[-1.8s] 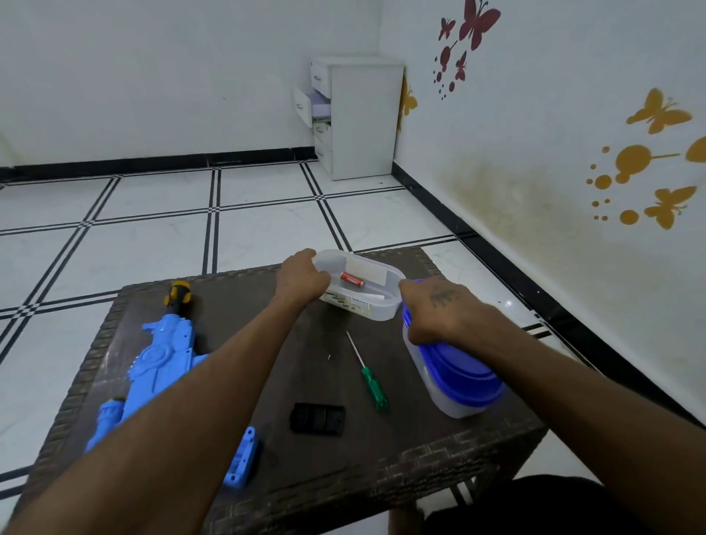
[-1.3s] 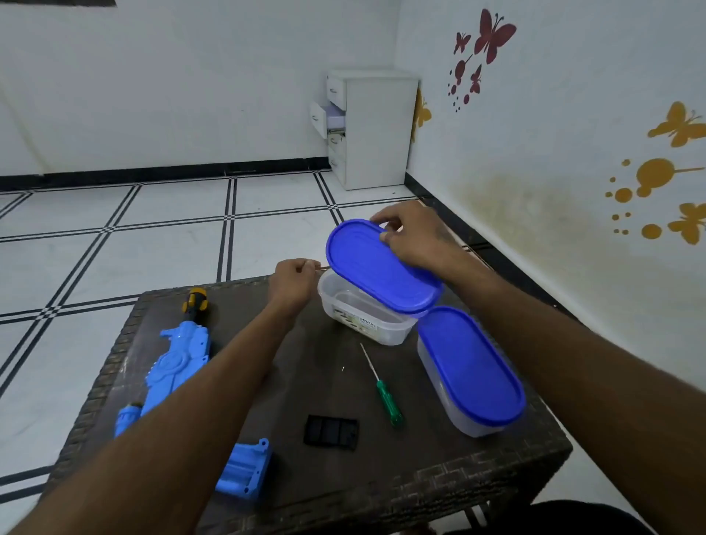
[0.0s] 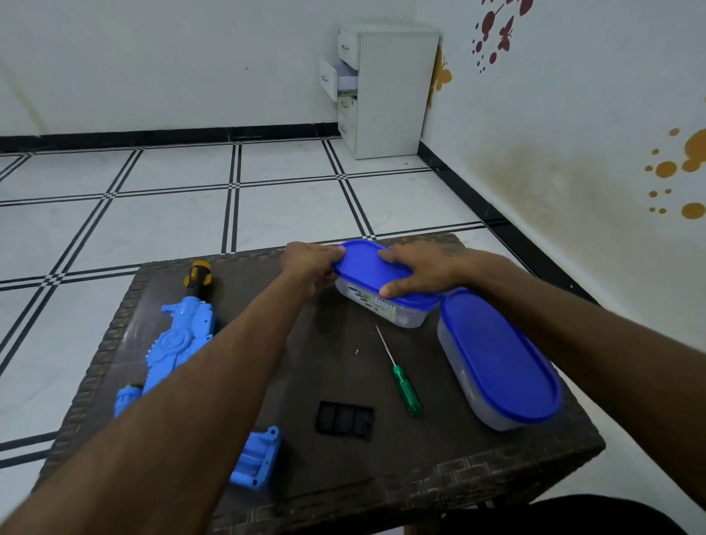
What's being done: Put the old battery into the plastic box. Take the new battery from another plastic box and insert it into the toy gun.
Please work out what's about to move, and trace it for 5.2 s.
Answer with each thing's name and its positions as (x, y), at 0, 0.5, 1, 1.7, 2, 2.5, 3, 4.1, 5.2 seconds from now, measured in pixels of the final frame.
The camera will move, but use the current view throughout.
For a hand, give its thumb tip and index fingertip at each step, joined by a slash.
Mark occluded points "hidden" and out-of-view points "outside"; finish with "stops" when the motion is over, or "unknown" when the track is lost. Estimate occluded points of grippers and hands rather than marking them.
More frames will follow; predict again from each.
clear plastic box with label: (382, 300) (383, 302) (385, 304) (399, 293) (404, 294) (432, 277) (468, 303) stops
blue oval lid: (384, 274) (386, 275) (387, 278) (399, 269) (401, 270) (431, 255) (461, 267) stops
clear plastic box: (489, 384) (489, 384) (489, 384) (489, 384) (489, 384) (489, 384) (489, 384) (489, 384) (491, 404)
blue oval lid: (500, 355) (500, 355) (500, 355) (500, 355) (500, 355) (500, 355) (500, 355) (500, 355) (499, 376)
left hand: (346, 250)/(340, 255) (343, 251)/(340, 255) (340, 247)/(338, 256) (362, 258)/(352, 253) (361, 258)/(354, 253) (392, 252)/(386, 250) (391, 265)/(391, 264) (360, 346)/(346, 342) (460, 364)/(453, 360)
right hand: (378, 290)/(381, 253) (405, 300)/(392, 248) (402, 304)/(392, 248) (432, 276)/(410, 266) (438, 277)/(429, 284) (453, 264)/(447, 263) (470, 248)/(460, 243) (393, 377)/(395, 350) (493, 345)/(502, 306)

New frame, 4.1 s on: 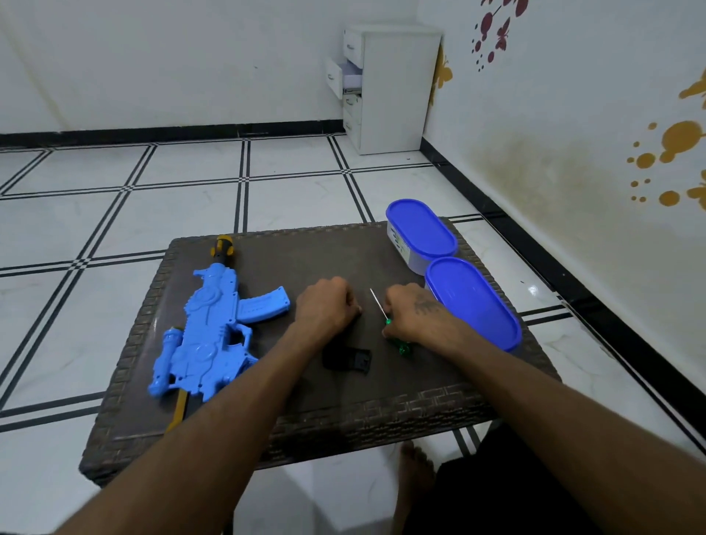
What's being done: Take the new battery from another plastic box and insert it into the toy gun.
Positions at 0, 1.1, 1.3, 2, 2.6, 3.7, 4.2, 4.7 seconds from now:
clear plastic box: (466, 320) (464, 342) (461, 350) (462, 350) (463, 347) (455, 327) stops
blue oval lid: (473, 302) (466, 317) (463, 324) (466, 321) (468, 312) (427, 270) (428, 243) (403, 233)
left hand: (360, 305)/(348, 303) (442, 315)/(437, 314) (439, 314)/(443, 314) (506, 362)/(435, 299) (505, 357)/(432, 293) (450, 282)/(444, 296) (407, 269)/(410, 305) (430, 335)/(428, 342)
right hand: (387, 329)/(389, 308) (469, 300)/(480, 271) (470, 307)/(483, 291) (466, 300)/(488, 282) (477, 289)/(494, 285) (455, 253)/(449, 246) (453, 220)/(454, 213) (433, 210)/(439, 197)

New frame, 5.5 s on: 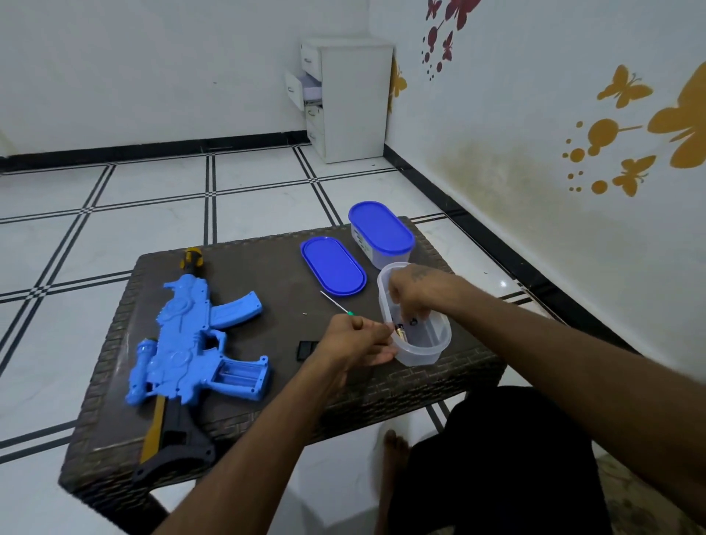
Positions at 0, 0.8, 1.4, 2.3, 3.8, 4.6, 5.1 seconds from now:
white and copper battery: hidden (267, 337) (246, 366) (243, 371) (258, 373) stops
white and copper battery: (402, 332) hidden hidden hidden (397, 292) (262, 365) (251, 372)
blue toy gun: (182, 342) (186, 332) (186, 347) (185, 344) (196, 343) stops
left hand: (394, 326)/(391, 334) (203, 354)/(196, 332) (201, 363)/(178, 334) (203, 364)/(179, 336) (216, 365)/(193, 339) stops
right hand: (405, 319)/(400, 300) (273, 346)/(256, 327) (248, 367)/(247, 365) (253, 380)/(244, 351) (394, 295)/(381, 278) (260, 372)/(259, 369) (258, 376)/(238, 374)

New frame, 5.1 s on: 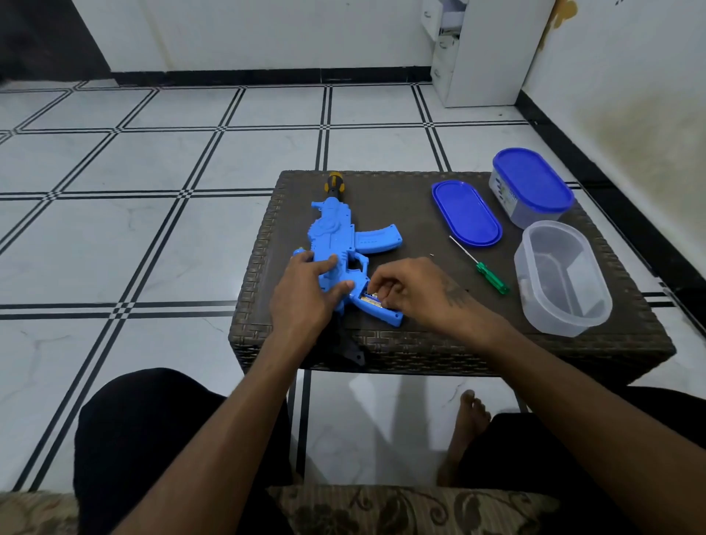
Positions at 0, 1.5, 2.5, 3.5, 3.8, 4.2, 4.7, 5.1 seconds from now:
white and copper battery: hidden hidden (537, 252) (391, 294) (397, 297) (400, 298) (393, 304) (380, 303)
right hand: (388, 300)/(372, 293) (538, 294)/(531, 276) (537, 272)/(533, 237) (402, 292)/(401, 280) (403, 291)/(408, 285) (407, 289)/(398, 278) (403, 314)/(390, 296) (399, 298)/(378, 297)

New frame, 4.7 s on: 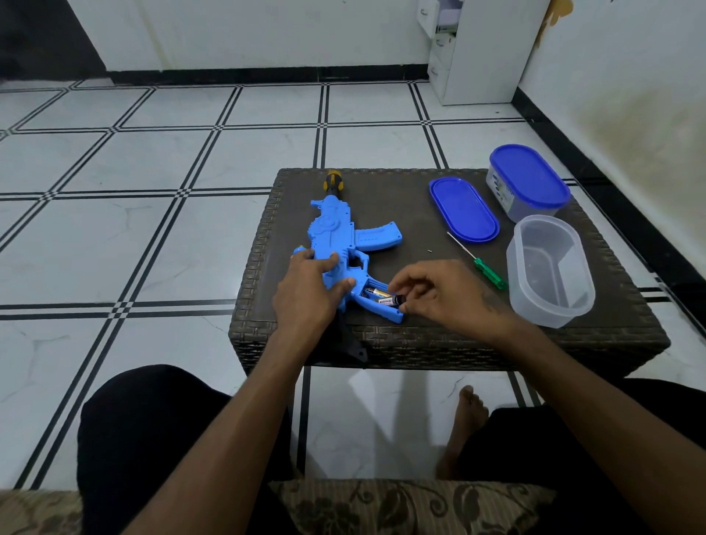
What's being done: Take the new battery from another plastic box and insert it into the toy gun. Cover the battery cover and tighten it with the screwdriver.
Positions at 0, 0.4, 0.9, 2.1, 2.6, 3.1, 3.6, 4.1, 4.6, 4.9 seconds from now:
white and copper battery: (392, 300) (379, 299) (378, 300) (378, 291) (371, 289) (375, 295) (378, 301) stops
black battery cover: (452, 289) (452, 289) (452, 289) (452, 289) (452, 289) (452, 289) (444, 287) (437, 286) (401, 279) (390, 290)
right hand: (402, 310)/(388, 291) (398, 294)/(377, 293) (395, 302)/(376, 288) (370, 289)/(350, 272) (372, 295)/(364, 284) (378, 298)/(360, 298) (424, 269)/(394, 270) (432, 297)/(433, 273) (401, 278)/(385, 271) (392, 299)/(389, 280)

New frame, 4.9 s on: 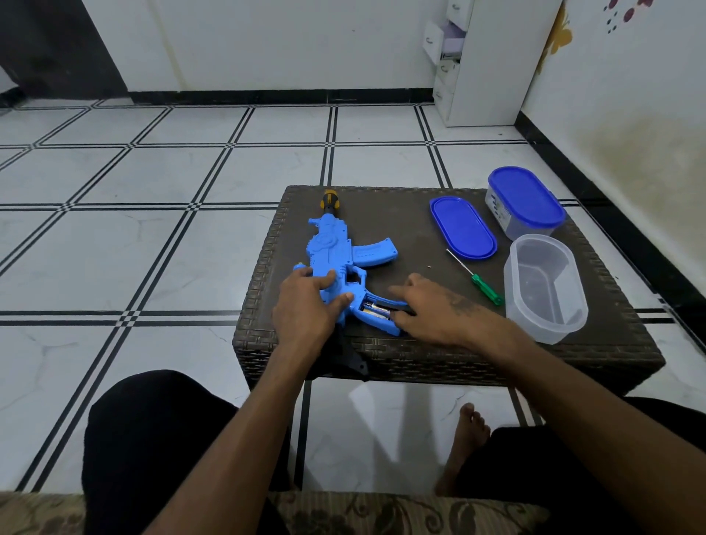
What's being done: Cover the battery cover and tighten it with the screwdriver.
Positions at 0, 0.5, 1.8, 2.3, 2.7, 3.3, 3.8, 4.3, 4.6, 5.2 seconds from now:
right hand: (391, 311)/(389, 293) (389, 309)/(389, 295) (401, 324)/(388, 302) (396, 331)/(385, 298) (406, 322)/(386, 297) (407, 313)/(392, 299) (407, 316)/(390, 297) (397, 317)/(391, 297) stops

